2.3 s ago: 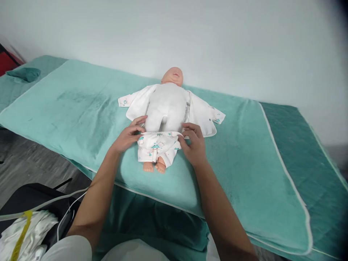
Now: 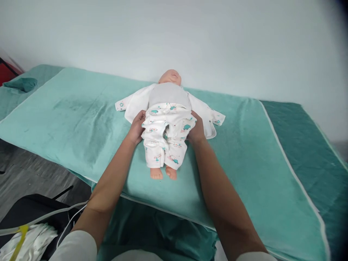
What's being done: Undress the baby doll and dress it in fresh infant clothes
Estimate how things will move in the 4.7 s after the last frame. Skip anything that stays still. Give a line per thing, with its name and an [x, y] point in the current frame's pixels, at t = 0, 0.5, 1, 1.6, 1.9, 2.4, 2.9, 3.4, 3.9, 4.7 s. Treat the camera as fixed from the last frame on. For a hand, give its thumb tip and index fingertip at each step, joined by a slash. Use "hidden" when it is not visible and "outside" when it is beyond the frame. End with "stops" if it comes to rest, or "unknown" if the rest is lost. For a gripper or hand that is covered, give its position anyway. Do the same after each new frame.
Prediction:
white printed baby pants: [167, 132] [164, 136] [163, 132] [162, 128] [162, 127] [164, 130] [164, 131] [164, 129] stops
left hand: [151, 114]/[147, 119] [150, 120]/[147, 112] [150, 101]/[148, 103] [154, 93]/[150, 96] [155, 94]/[153, 98] [157, 95]/[153, 98] [155, 90]/[149, 93] [152, 100]/[157, 93] [147, 112]/[149, 106] unknown

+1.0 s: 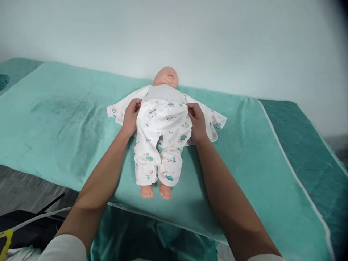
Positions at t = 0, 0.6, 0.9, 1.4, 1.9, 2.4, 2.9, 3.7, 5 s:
left hand: [146, 104]/[143, 105] [150, 93]/[145, 97] [151, 94]/[148, 99] [153, 96]/[148, 99] [151, 90]/[143, 93] [147, 101]/[153, 92] [142, 115]/[144, 108] unknown
right hand: [183, 109]/[184, 111] [180, 95]/[182, 100] [174, 95]/[178, 102] [175, 90]/[178, 97] [176, 89]/[180, 94] [177, 98]/[170, 95] [181, 115]/[179, 117] [175, 121]/[174, 116] unknown

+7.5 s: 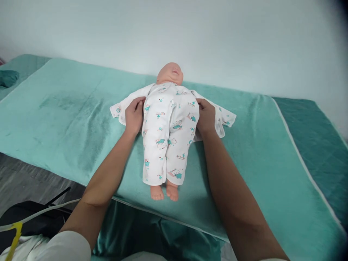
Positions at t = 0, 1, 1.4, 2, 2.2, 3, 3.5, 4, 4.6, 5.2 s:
white printed baby pants: [169, 130] [169, 132] [169, 133] [168, 132] [167, 130] [162, 138] [159, 142] [162, 142] [169, 140] [168, 145]
right hand: [190, 106]/[189, 103] [187, 94]/[188, 96] [182, 90]/[186, 94] [183, 93]/[179, 90] [186, 100]/[182, 94] [154, 191]/[152, 181] [157, 198]/[154, 200] [177, 185]/[177, 178] [184, 196]/[182, 198] [187, 204]/[186, 205]

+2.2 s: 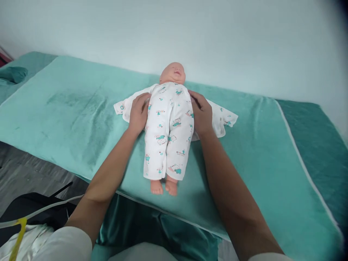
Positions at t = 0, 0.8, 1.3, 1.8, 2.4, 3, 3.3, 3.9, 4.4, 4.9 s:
white printed baby pants: [169, 128] [165, 135] [162, 138] [164, 139] [171, 137] [170, 142] [170, 141] [168, 142] [167, 140] [168, 139]
left hand: [152, 103]/[155, 97] [148, 179]/[148, 178] [140, 188]/[142, 188] [157, 189]/[162, 182] [171, 182]/[175, 177] [171, 196]/[176, 200] [170, 196]/[181, 194] [162, 196]/[177, 197] [161, 87]/[162, 89] [162, 85]/[157, 89]
right hand: [189, 99]/[185, 93] [155, 186]/[154, 176] [158, 192]/[155, 193] [177, 181]/[178, 174] [184, 190]/[182, 192] [187, 199]/[186, 200] [183, 198]/[181, 197] [187, 189]/[183, 184] [182, 88]/[183, 90] [184, 90]/[188, 93]

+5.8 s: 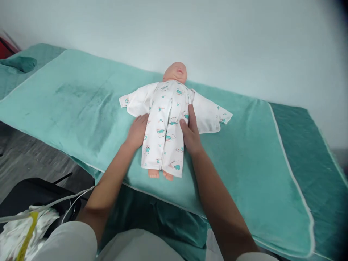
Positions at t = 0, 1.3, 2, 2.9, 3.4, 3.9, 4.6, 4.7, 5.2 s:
white printed baby pants: [166, 126] [164, 131] [172, 133] [177, 137] [176, 134] [176, 138] [169, 127] [170, 127] [173, 134]
left hand: [151, 124]/[154, 116] [151, 168]/[150, 163] [155, 173]/[156, 167] [149, 168]/[156, 166] [150, 169]/[159, 167] [150, 174]/[151, 168] [156, 122]/[159, 117] [158, 123]/[160, 117] [154, 124]/[155, 124]
right hand: [180, 121]/[188, 104] [159, 169]/[150, 160] [166, 173]/[165, 167] [168, 174]/[168, 169] [158, 171]/[158, 167] [161, 174]/[160, 172] [177, 132]/[175, 128] [178, 130]/[176, 126] [179, 140]/[173, 136]

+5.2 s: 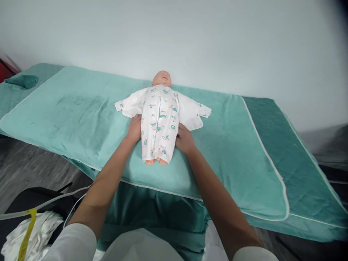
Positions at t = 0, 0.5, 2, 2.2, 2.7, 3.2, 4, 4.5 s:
white printed baby shirt: [187, 110] [187, 110] [167, 105] [162, 103] [158, 104] [159, 103] [157, 106] [157, 105]
left hand: [148, 122]/[149, 123] [142, 130]/[142, 132] [131, 119]/[133, 114] [131, 116]/[134, 108] [145, 118]/[143, 115] [160, 116]/[162, 111] [160, 127]/[165, 130] [160, 125]/[166, 130]
right hand: [170, 133]/[165, 131] [171, 136]/[166, 135] [169, 91]/[168, 92] [162, 99]/[161, 94] [161, 101]/[159, 96] [164, 99]/[161, 95] [147, 96]/[149, 94] [155, 91]/[152, 89]

